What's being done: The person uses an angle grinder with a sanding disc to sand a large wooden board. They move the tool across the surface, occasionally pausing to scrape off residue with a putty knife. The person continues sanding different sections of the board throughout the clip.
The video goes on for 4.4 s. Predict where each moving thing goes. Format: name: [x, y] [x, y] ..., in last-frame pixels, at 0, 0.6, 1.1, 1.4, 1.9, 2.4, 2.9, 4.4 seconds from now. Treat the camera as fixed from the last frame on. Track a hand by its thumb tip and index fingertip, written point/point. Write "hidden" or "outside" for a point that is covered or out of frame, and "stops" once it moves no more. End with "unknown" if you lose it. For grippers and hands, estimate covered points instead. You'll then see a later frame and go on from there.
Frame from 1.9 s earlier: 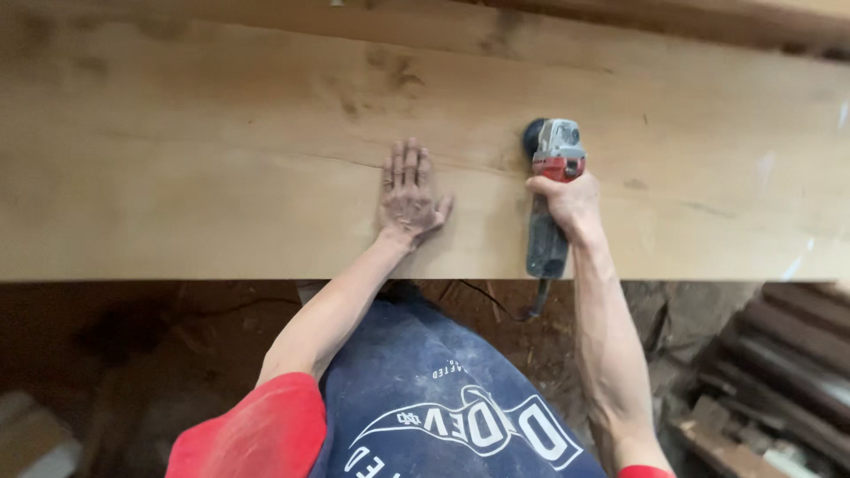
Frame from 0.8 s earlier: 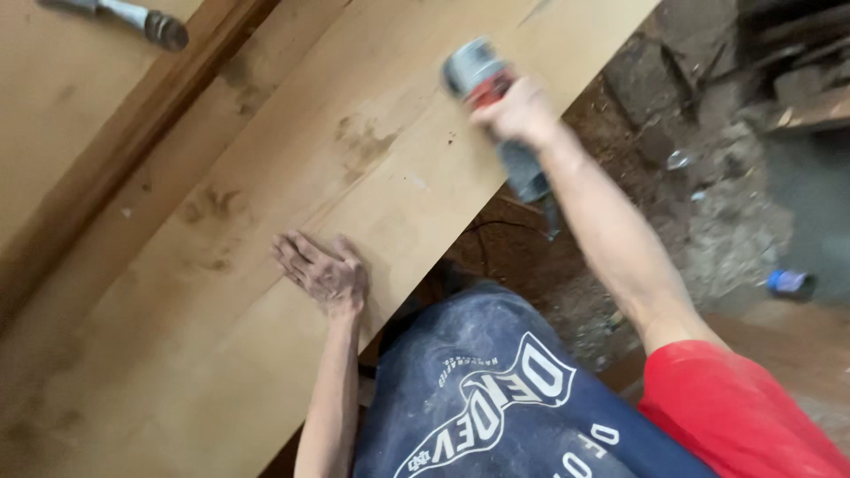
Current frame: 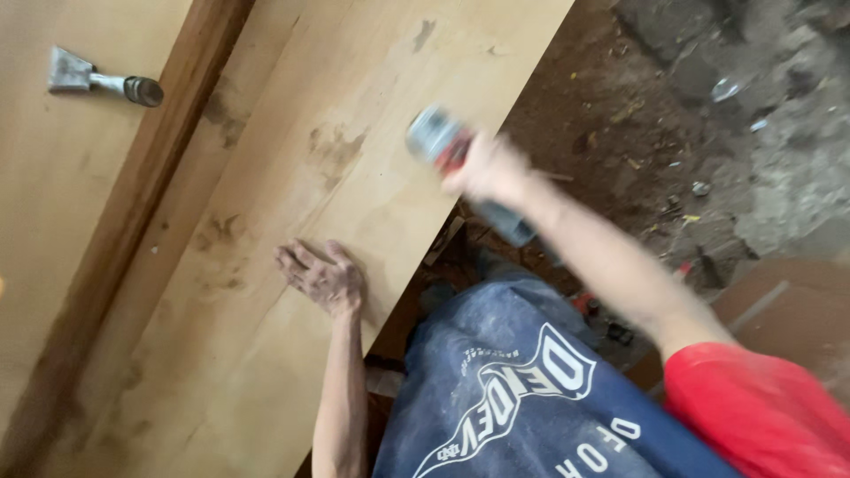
red and grey angle grinder: [467, 170] [524, 102] [385, 337] [433, 235] [408, 200] outside [467, 0] outside
left hand: [330, 243]/[288, 241] [355, 308]/[310, 313] [281, 397]/[267, 394] [324, 349]/[283, 359] [363, 244]/[318, 239] [419, 80]/[363, 78] [414, 79]/[359, 73] [406, 73]/[350, 69]
right hand: [455, 186]/[463, 157] [496, 106]/[497, 91] [397, 360]/[388, 313] [408, 249]/[413, 220] [394, 221]/[404, 175] outside [464, 17]/outside outside

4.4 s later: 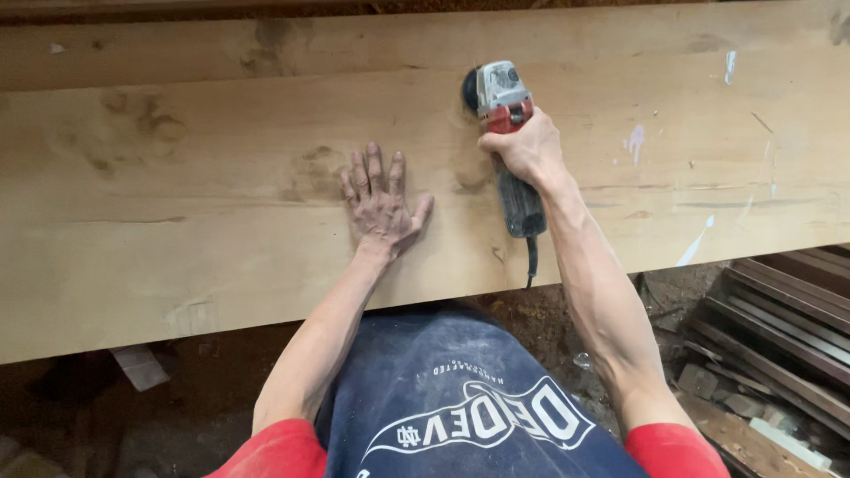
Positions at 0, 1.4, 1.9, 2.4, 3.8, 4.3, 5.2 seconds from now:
red and grey angle grinder: [507, 143] [622, 118] [476, 134] [647, 188] [500, 296] [531, 287] [524, 282]
left hand: [428, 203]/[397, 154] [424, 198]/[386, 153] [422, 197]/[379, 153] [420, 197]/[382, 152] [419, 208]/[388, 163] [409, 260]/[383, 218] [409, 260]/[382, 216]
right hand: [478, 151]/[496, 132] [599, 105]/[607, 108] [453, 136]/[484, 110] [629, 180]/[645, 170] [486, 310]/[514, 282] [514, 290]/[543, 269] [491, 294]/[521, 263]

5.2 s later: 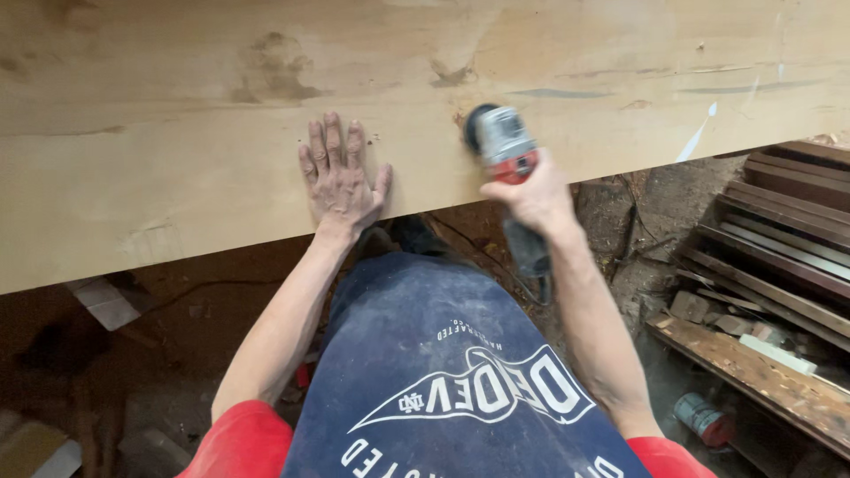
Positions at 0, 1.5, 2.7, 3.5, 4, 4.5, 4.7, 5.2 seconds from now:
red and grey angle grinder: [513, 182] [535, 216] [494, 121] [487, 147] [688, 131] [838, 114] [826, 113] [810, 122]
left hand: [386, 173]/[352, 122] [379, 171]/[354, 126] [375, 163]/[330, 117] [383, 165]/[341, 114] [530, 138]/[506, 83] [644, 101]/[625, 44] [644, 101]/[629, 42] [676, 94]/[664, 36]
right hand: [477, 196]/[509, 163] [516, 218]/[547, 194] [467, 124]/[485, 100] [464, 149]/[500, 125] [673, 122]/[676, 123] [823, 102]/[816, 100] [818, 106]/[814, 102] [812, 110]/[806, 109]

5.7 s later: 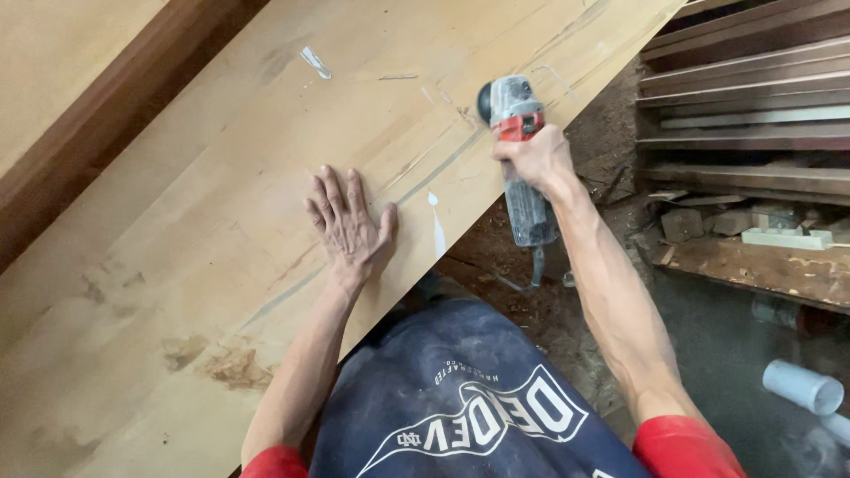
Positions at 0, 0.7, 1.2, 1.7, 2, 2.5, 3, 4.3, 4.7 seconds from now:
red and grey angle grinder: [521, 154] [500, 143] [494, 132] [479, 124] [473, 118] [445, 96] [434, 111] [395, 128] [378, 85]
right hand: [492, 152]/[495, 143] [474, 140]/[478, 136] [468, 134]/[471, 124] [452, 127]/[455, 119] [443, 125]/[445, 116] [418, 102]/[424, 93] [404, 107]/[409, 98] [370, 121]/[388, 106] [349, 94]/[370, 82]

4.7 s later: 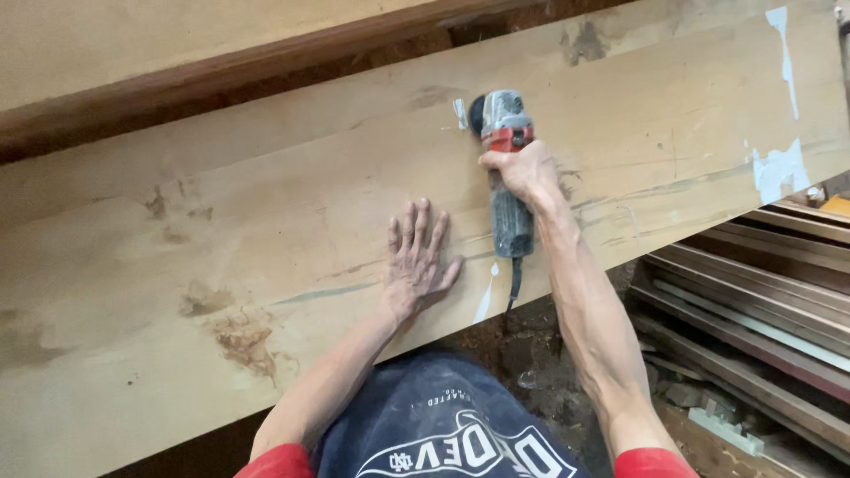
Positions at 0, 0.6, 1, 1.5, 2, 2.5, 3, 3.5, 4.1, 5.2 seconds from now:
red and grey angle grinder: [506, 167] [488, 160] [489, 162] [489, 162] [490, 164] [487, 161] [559, 216] [536, 317] [518, 323] [553, 342]
left hand: [458, 263]/[441, 215] [455, 265]/[438, 217] [458, 268]/[440, 220] [459, 267]/[442, 219] [457, 268]/[439, 219] [459, 261]/[442, 213] [460, 264]/[443, 217] [445, 252]/[443, 220] [445, 255]/[444, 223] [432, 256]/[431, 225]
right hand: [481, 162]/[497, 160] [468, 151]/[486, 146] [468, 154]/[477, 150] [469, 155]/[482, 152] [471, 154]/[484, 145] [470, 143]/[484, 137] [540, 212]/[547, 203] [520, 313]/[538, 299] [507, 320]/[526, 301] [534, 339]/[548, 325]

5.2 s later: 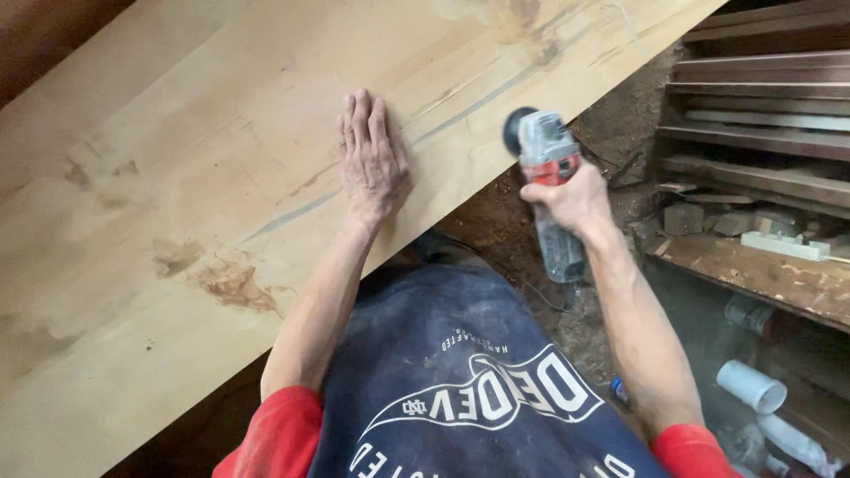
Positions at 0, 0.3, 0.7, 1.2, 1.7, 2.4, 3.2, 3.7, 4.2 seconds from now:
red and grey angle grinder: [551, 190] [517, 149] [506, 129] [559, 102] [693, 29] [664, 47] [664, 45] [660, 40] [675, 78]
left hand: [389, 136]/[375, 100] [386, 134]/[372, 95] [383, 133]/[370, 94] [429, 133]/[396, 86] [526, 81]/[488, 31] [558, 49]/[528, 4] [545, 44]/[525, 10] stops
right hand: [527, 192]/[544, 174] [494, 156]/[505, 149] [480, 132]/[496, 127] [540, 98]/[551, 95] [665, 24]/[664, 19] [654, 50]/[667, 17] [641, 43]/[656, 25] [644, 39]/[644, 26] [665, 72]/[676, 60]

